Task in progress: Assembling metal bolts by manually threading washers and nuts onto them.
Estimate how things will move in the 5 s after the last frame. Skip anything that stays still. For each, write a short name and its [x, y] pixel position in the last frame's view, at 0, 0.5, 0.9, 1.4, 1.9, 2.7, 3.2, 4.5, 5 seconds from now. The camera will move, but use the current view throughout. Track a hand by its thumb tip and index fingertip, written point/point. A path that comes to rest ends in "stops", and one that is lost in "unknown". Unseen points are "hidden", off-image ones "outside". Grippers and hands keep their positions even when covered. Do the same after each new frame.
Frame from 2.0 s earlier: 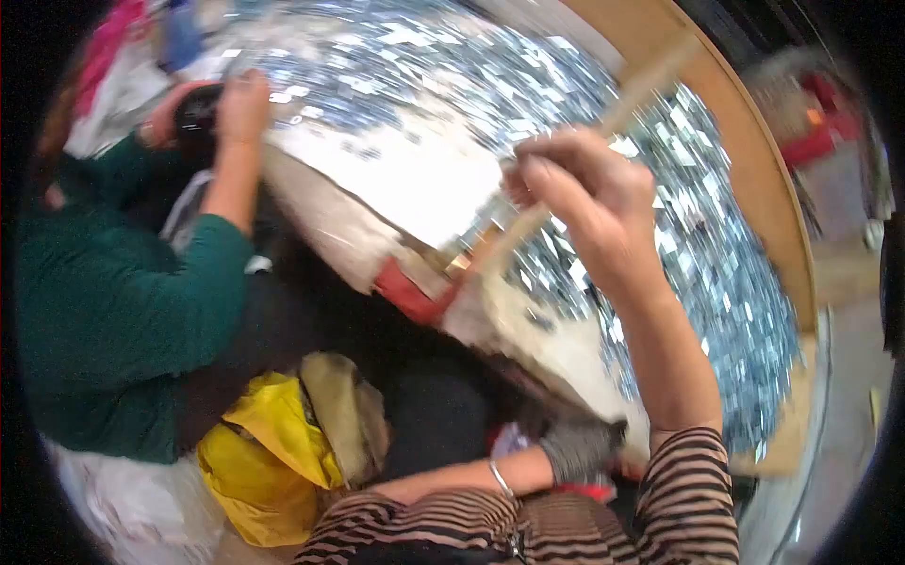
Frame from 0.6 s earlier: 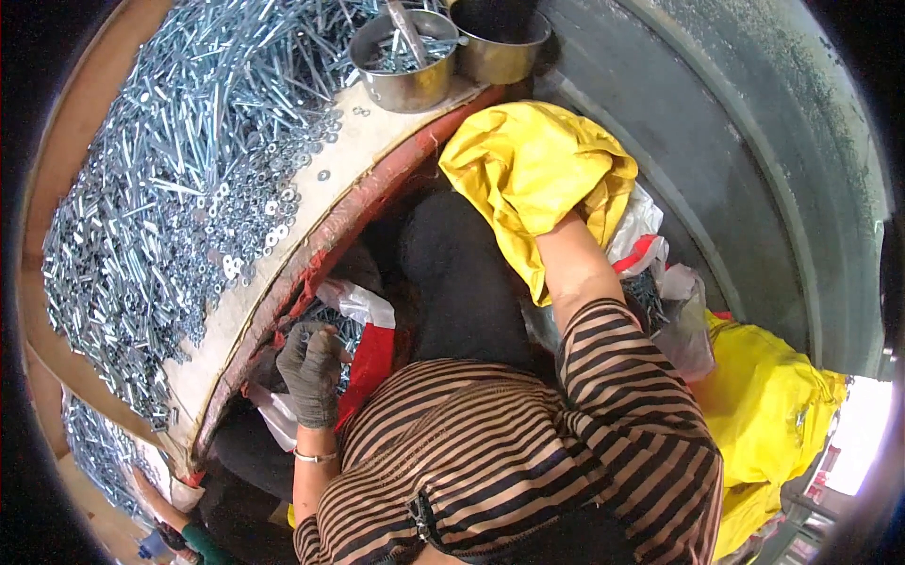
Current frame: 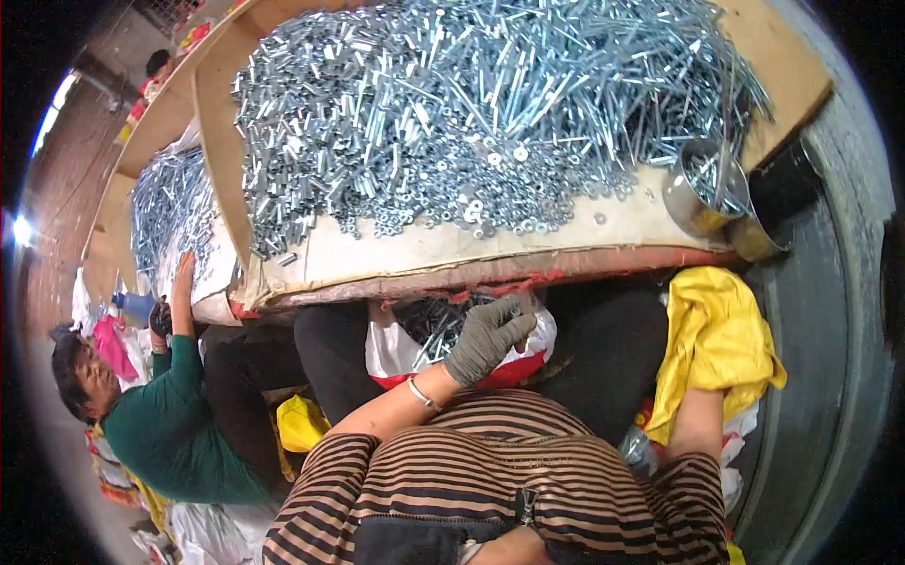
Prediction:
yellow woven sack: [714, 339] [716, 335] [703, 339] [703, 333] [705, 341] [550, 418] hidden [717, 337] [731, 322]
handful of metal washers: hidden hidden hidden hidden [705, 382] [466, 169] [209, 212] hidden hidden
bunch of short metal sleeves: hidden hidden hidden hidden hidden hidden hidden [432, 299] [462, 306]
left hand: [533, 319]/[529, 328] [509, 306]/[509, 317] [538, 311]/[531, 319] [540, 306]/[533, 314] [516, 302]/[514, 309] [430, 257]/[428, 246] [410, 257]/[428, 235] [455, 302]/[456, 300] [483, 314]/[483, 317]
right hand: [693, 296]/[688, 264] [705, 307]/[708, 293] [712, 303]/[719, 297] [725, 298]/[728, 291] [731, 347]/[738, 341] [439, 130]/[452, 116] [190, 210]/[195, 205] [669, 382]/[704, 351] [748, 323]/[759, 310]

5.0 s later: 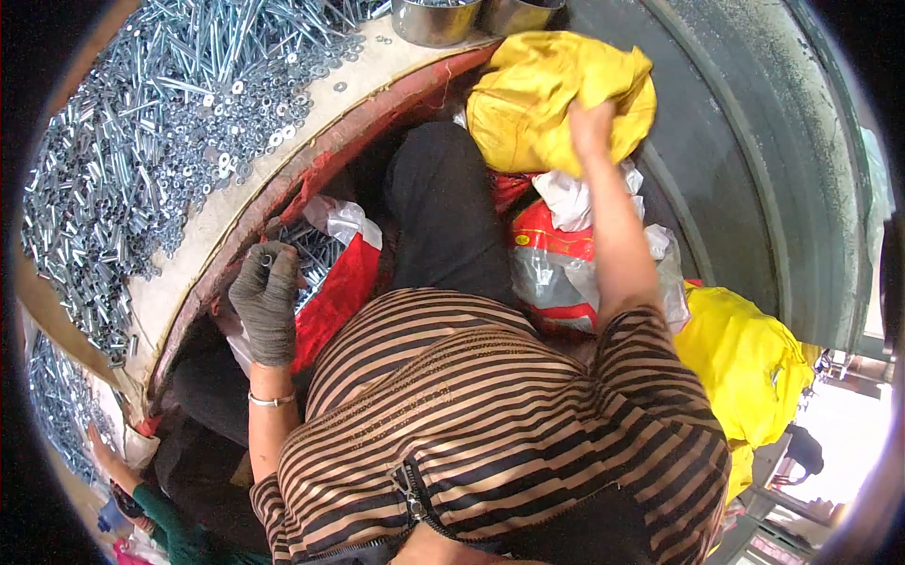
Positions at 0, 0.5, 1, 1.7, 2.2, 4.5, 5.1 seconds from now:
yellow woven sack: [554, 102] [564, 77] hidden hidden hidden [541, 110] [541, 110]
handful of metal washers: hidden hidden hidden hidden hidden [661, 94] [311, 51]
bunch of short metal sleeves: [266, 260] [270, 226] [319, 223] [345, 228] [349, 223] [209, 243] [217, 248]
left hand: [287, 250]/[292, 254] [296, 220]/[299, 225] [342, 218]/[344, 226] [366, 226]/[366, 230] [367, 221]/[365, 221] [223, 217]/[233, 223] [226, 238]/[234, 242]
right hand: [573, 92]/[576, 76] [600, 36]/[599, 17] unknown

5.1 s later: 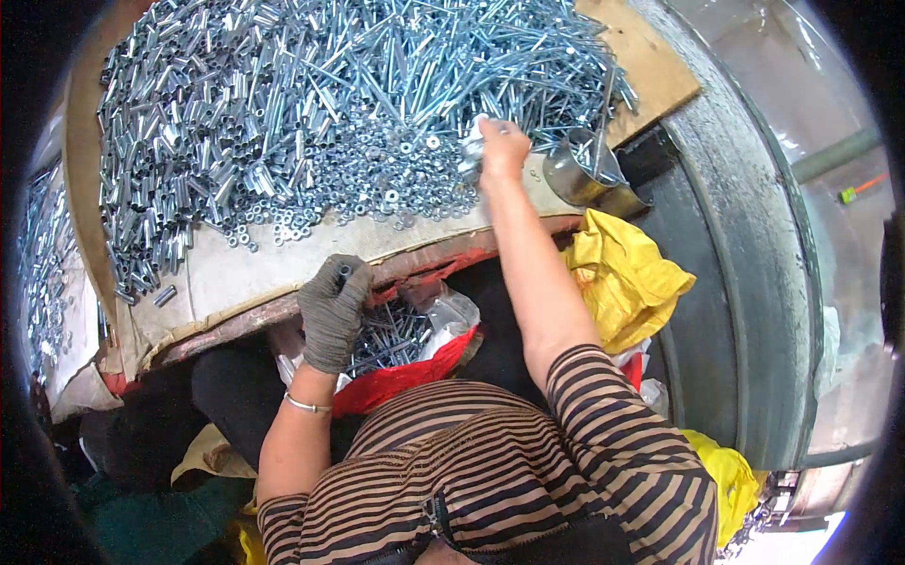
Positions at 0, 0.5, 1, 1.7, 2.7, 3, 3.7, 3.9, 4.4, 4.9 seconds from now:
bunch of short metal sleeves: [344, 273] [339, 288] [335, 305] [334, 290] [358, 299] [331, 296] hidden hidden hidden hidden
long steel bolt: hidden hidden hidden [517, 146] [384, 314] [367, 306] [340, 286] [342, 277] [321, 258] [324, 264]
left hand: [363, 270]/[364, 277] [348, 268]/[361, 265] [319, 269]/[336, 265] [320, 262]/[342, 256] [337, 282]/[352, 278] [307, 286]/[326, 285] [360, 291]/[362, 293] [370, 294]/[377, 295] [366, 301]/[364, 309] [365, 299]/[367, 313]
right hand: [482, 117]/[485, 120] [504, 188]/[516, 179] [510, 162]/[518, 162] [530, 158]/[529, 165] [416, 328]/[409, 319] [409, 324]/[408, 329] [359, 308]/[364, 284] [363, 275]/[369, 242] [397, 225]/[394, 216] [410, 229]/[416, 223]

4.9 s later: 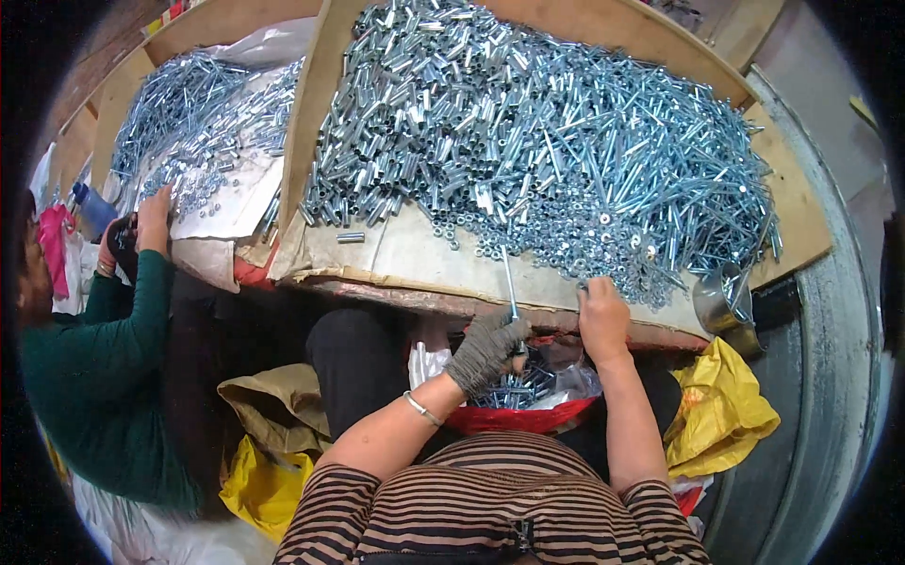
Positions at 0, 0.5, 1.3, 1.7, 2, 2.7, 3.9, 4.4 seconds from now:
long steel bolt: [511, 285] [546, 319] [504, 277] [551, 306] [561, 329] [457, 225] [556, 362] hidden
flat metal washer: [583, 287] [577, 293] [498, 305] [530, 330] [533, 349] [454, 262] hidden hidden
small metal nut: hidden hidden hidden [583, 279] [590, 307] [464, 174] hidden hidden
left hand: [531, 329]/[523, 341] [520, 348]/[508, 337] [507, 322]/[499, 326] [528, 353]/[522, 345] [527, 369]/[519, 360] [479, 292]/[469, 293] [515, 393]/[508, 383] [478, 283]/[489, 285]
right hand: [581, 294]/[589, 291] [586, 286]/[584, 286] [546, 264]/[553, 262] [586, 287]/[584, 284] [592, 313]/[591, 309] [551, 327]/[511, 291] [539, 375]/[548, 383] [663, 270]/[664, 265]

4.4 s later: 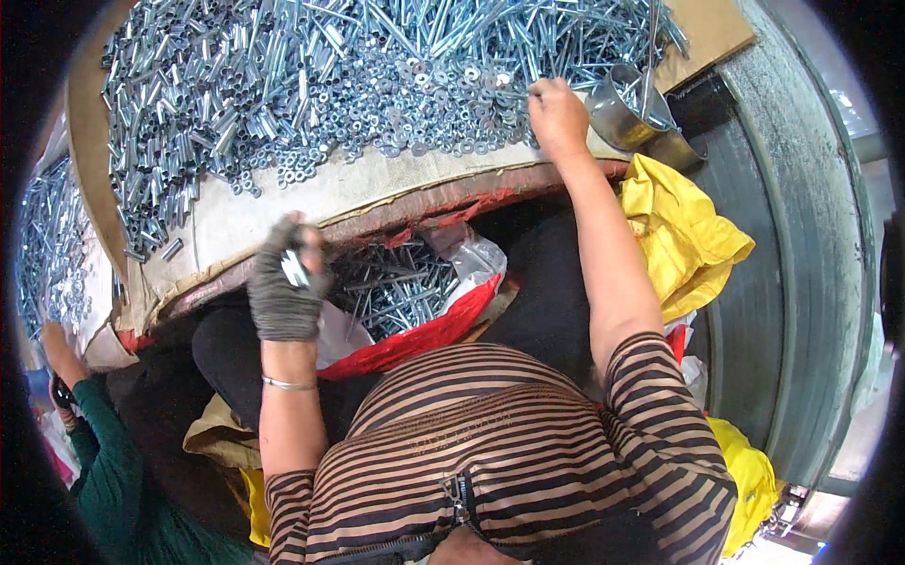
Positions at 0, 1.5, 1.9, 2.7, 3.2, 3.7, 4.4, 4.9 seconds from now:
bunch of short metal sleeves: [294, 268] hidden [356, 260] hidden hidden hidden hidden hidden
long steel bolt: hidden [287, 229] [319, 211] [331, 193] [334, 190] [366, 197] [365, 191] [405, 221]
flat metal washer: hidden hidden hidden hidden hidden hidden [428, 164] [415, 190]
left hand: [293, 224]/[309, 217] [320, 224]/[321, 227] [348, 232]/[359, 243] [358, 229]/[368, 250] [365, 232]/[374, 247] [390, 244]/[393, 259] [388, 245]/[388, 257] [389, 268]/[373, 259]
right hand: [534, 100]/[534, 94] [285, 256]/[298, 211] [409, 167]/[401, 158] [391, 142]/[386, 133] [415, 132]/[412, 119] [445, 144]/[442, 139] [427, 174]/[439, 168] [412, 176]/[416, 176]

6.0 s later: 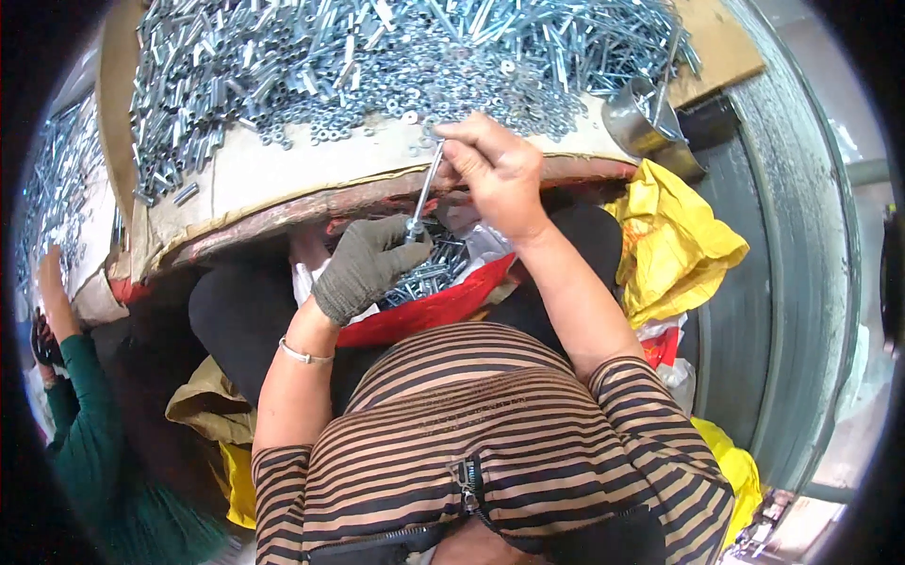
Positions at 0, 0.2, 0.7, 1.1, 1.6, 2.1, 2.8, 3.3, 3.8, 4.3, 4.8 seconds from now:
bunch of short metal sleeves: hidden hidden hidden hidden hidden [256, 177] [381, 203] [356, 189] [332, 190] [383, 226] [391, 223]
long steel bolt: [426, 188] [428, 207] [436, 152] [404, 165] [447, 176] [410, 229] hidden hidden hidden hidden hidden
long steel bolt: hidden hidden hidden hidden hidden hidden [596, 111] [464, 160] [375, 188] [353, 172] [354, 154]
flat metal washer: [414, 226] [418, 230] [400, 213] [382, 197] [413, 208] hidden hidden hidden hidden hidden hidden
left hand: [431, 252]/[426, 251] [429, 253]/[423, 245] [411, 225]/[402, 220] [384, 210]/[374, 207] [412, 224]/[403, 208] [268, 183]/[280, 174] [371, 183]/[388, 181] [326, 189]/[351, 172] [304, 183]/[323, 179] [368, 191]/[386, 210] [392, 196]/[398, 206]
right hand: [445, 147]/[436, 136] [454, 164]/[456, 153] [377, 174]/[359, 183] [425, 150]/[387, 156] [418, 173]/[425, 190] [482, 136]/[483, 149] [607, 115]/[611, 118] [538, 128]/[522, 122] [425, 195]/[408, 194] [447, 136]/[447, 132] [470, 125]/[470, 119]

